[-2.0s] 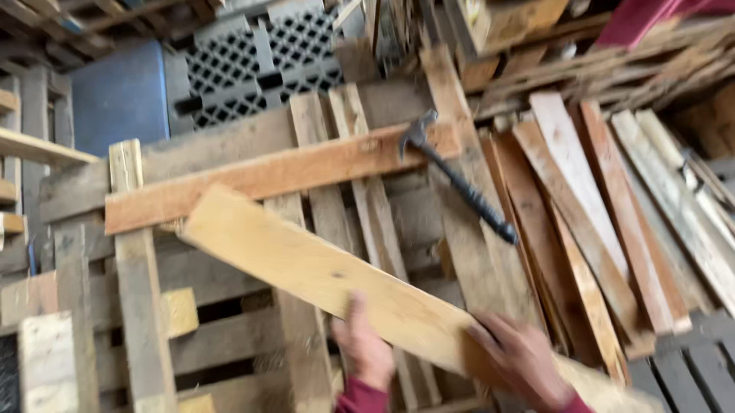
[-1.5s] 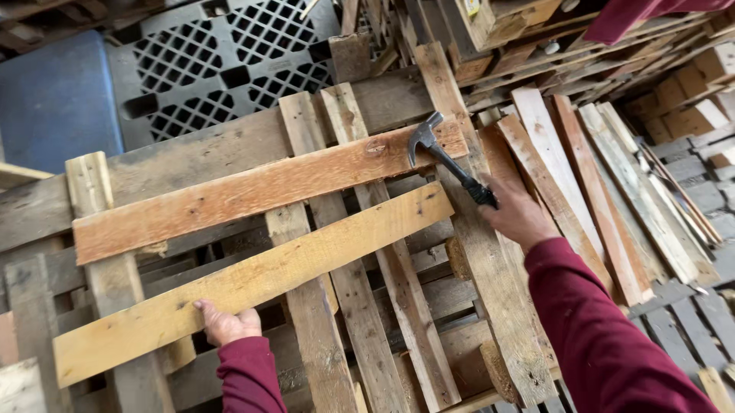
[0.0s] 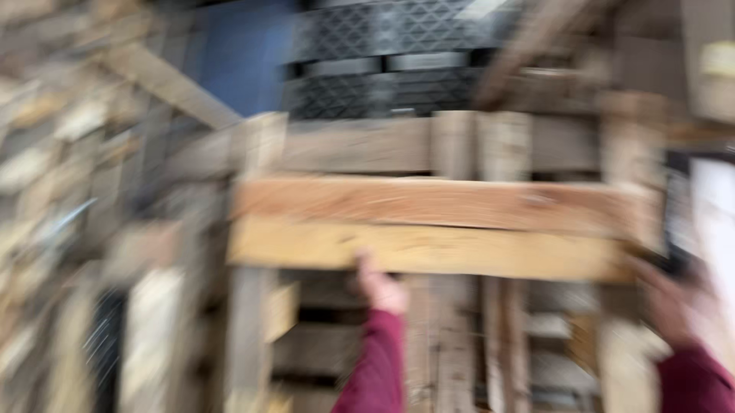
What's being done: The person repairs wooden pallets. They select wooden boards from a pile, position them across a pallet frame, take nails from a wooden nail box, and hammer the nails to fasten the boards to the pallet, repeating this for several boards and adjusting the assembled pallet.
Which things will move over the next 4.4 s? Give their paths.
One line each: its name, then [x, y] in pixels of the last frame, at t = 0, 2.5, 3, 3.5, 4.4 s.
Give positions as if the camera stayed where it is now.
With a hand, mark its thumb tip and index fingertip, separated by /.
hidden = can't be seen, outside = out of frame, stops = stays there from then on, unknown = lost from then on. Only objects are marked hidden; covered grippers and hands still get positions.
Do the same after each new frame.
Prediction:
claw hammer with black grip: [675, 218] hidden hidden hidden outside
yellow wooden board: [431, 250] [280, 272] [280, 272] [280, 272] [495, 283]
left hand: [361, 253]/[371, 243] [225, 262]/[214, 241] outside/[235, 400] [277, 396]/[220, 362] [527, 293]/[549, 235]

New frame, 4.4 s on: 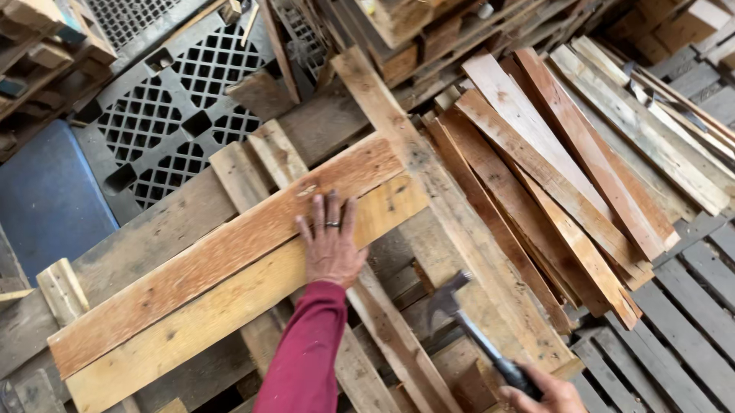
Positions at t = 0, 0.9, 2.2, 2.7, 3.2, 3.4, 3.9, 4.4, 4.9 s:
claw hammer with black grip: [482, 342] [381, 153] [399, 171] stops
yellow wooden board: [253, 293] [256, 282] [393, 329] [403, 318] [410, 310] [413, 306] [376, 330] [334, 321] [334, 321]
reddish-brown wooden board: [568, 235] [568, 235] [568, 235] [546, 220] [543, 191] [583, 237] [670, 359] [648, 357] [483, 207]
tan board with whitish patches: [551, 184] [551, 184] [551, 184] [551, 184] [567, 175] [578, 177] stops
left hand: [370, 251]/[349, 195] [351, 244]/[327, 210] [483, 319]/[449, 271] unknown
right hand: [505, 387]/[515, 362] [417, 163]/[417, 152] [577, 336]/[578, 324] [570, 257]/[564, 240] [607, 265]/[605, 253] [634, 284]/[626, 274] [655, 311]/[630, 305] [625, 313]/[606, 298] [555, 268]/[552, 256]

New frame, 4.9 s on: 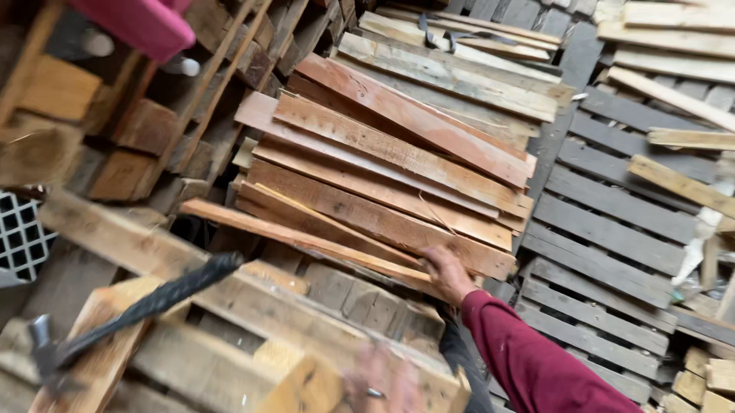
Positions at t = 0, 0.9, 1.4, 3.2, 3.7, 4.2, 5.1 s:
yellow wooden board: [304, 390] [304, 390] [304, 390] [304, 390] outside outside outside
pale pink wooden board: [362, 161] [376, 172] [370, 227] outside outside outside outside
reddish-brown wooden board: [316, 244] [343, 243] stops
left hand: [414, 361]/[407, 346] [457, 312]/[446, 293] [396, 339]/[369, 296] outside outside outside outside
right hand: [422, 257]/[415, 246] [468, 206]/[464, 196] [533, 349]/[530, 315] unknown

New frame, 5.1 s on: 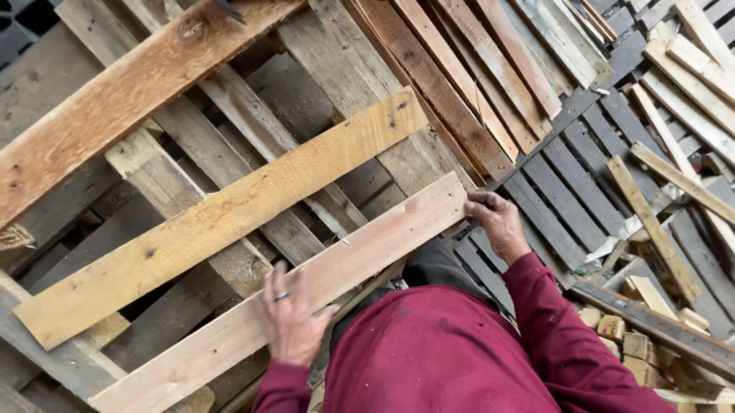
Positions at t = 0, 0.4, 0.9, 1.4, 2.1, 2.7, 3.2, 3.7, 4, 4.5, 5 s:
claw hammer with black grip: [227, 9] [227, 9] [227, 9] [227, 9] [227, 9] [227, 9] [227, 9] [227, 9] [227, 9] [283, 25] [373, 303]
pale pink wooden board: [299, 293] [322, 288] [337, 282] [347, 288] [348, 287] [336, 304] [345, 274] [287, 256] [273, 269] [269, 260] [285, 254]
left hand: [339, 306]/[299, 264] [341, 295]/[318, 265] [329, 272]/[322, 258] [413, 272]/[395, 225] [405, 284]/[389, 230] [405, 289]/[389, 243] [285, 339]/[254, 342] [266, 276]/[201, 255] [241, 236]/[210, 222] [229, 230]/[202, 217] [252, 227]/[219, 213]
right hand: [471, 203]/[469, 194] [467, 210]/[462, 207] [465, 208]/[462, 209] [457, 234]/[433, 252] [460, 230]/[452, 225] [459, 230]/[459, 220] [467, 193]/[466, 189] [450, 159]/[452, 155] [378, 78]/[377, 53] [314, 55]/[334, 60] [389, 328]/[396, 335]

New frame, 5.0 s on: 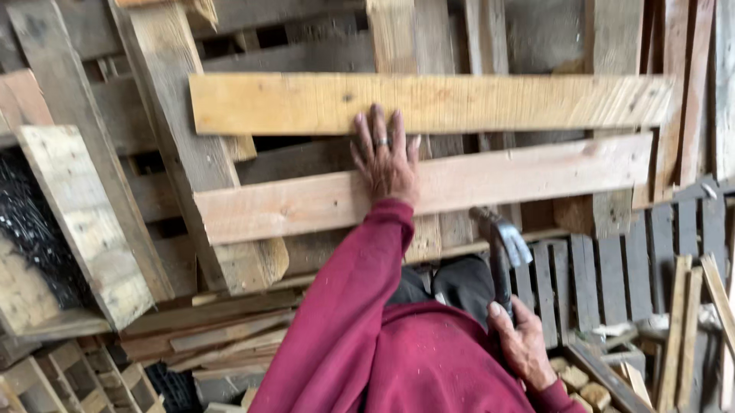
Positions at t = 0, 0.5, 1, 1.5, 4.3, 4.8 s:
claw hammer with black grip: [503, 275] [485, 293] [477, 277] [486, 145] [491, 81] [452, 106]
pale pink wooden board: [431, 186] [425, 174] [425, 172] [430, 183] [368, 150] [368, 150]
left hand: [415, 143]/[396, 112] [417, 139]/[391, 104] [418, 138]/[388, 101] [406, 147]/[390, 149] [431, 232]/[405, 202] [287, 243]/[237, 245]
right hand: [490, 305]/[489, 314] [481, 310]/[484, 304] [478, 299]/[487, 313] [493, 190]/[503, 190] [572, 144]/[594, 119] [480, 155]/[487, 133]

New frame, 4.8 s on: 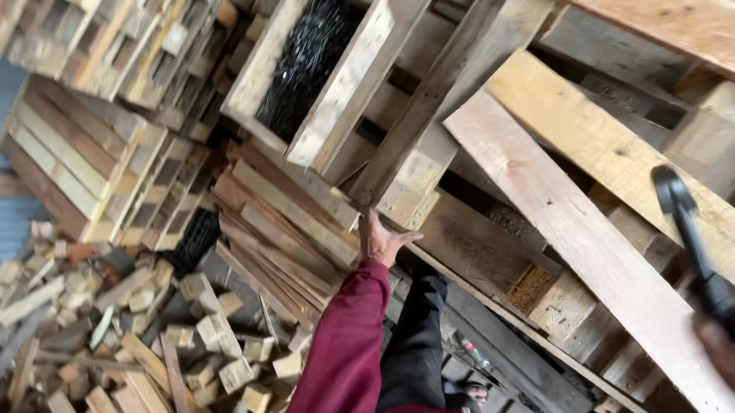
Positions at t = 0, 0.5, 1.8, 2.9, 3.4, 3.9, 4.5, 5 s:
claw hammer with black grip: [695, 252] [461, 245] [448, 235] outside outside stops
pale pink wooden board: [586, 235] [586, 235] [586, 235] [575, 284] [580, 357] [578, 371] [624, 411] [612, 406]
left hand: [423, 232]/[380, 200] [432, 229]/[370, 188] [425, 223]/[369, 184] [582, 349]/[624, 308] [540, 368]/[595, 331] [507, 365]/[552, 329] outside outside
right hand: [671, 315]/[691, 303] [470, 281]/[473, 285] [427, 258]/[443, 244] outside outside outside outside outside

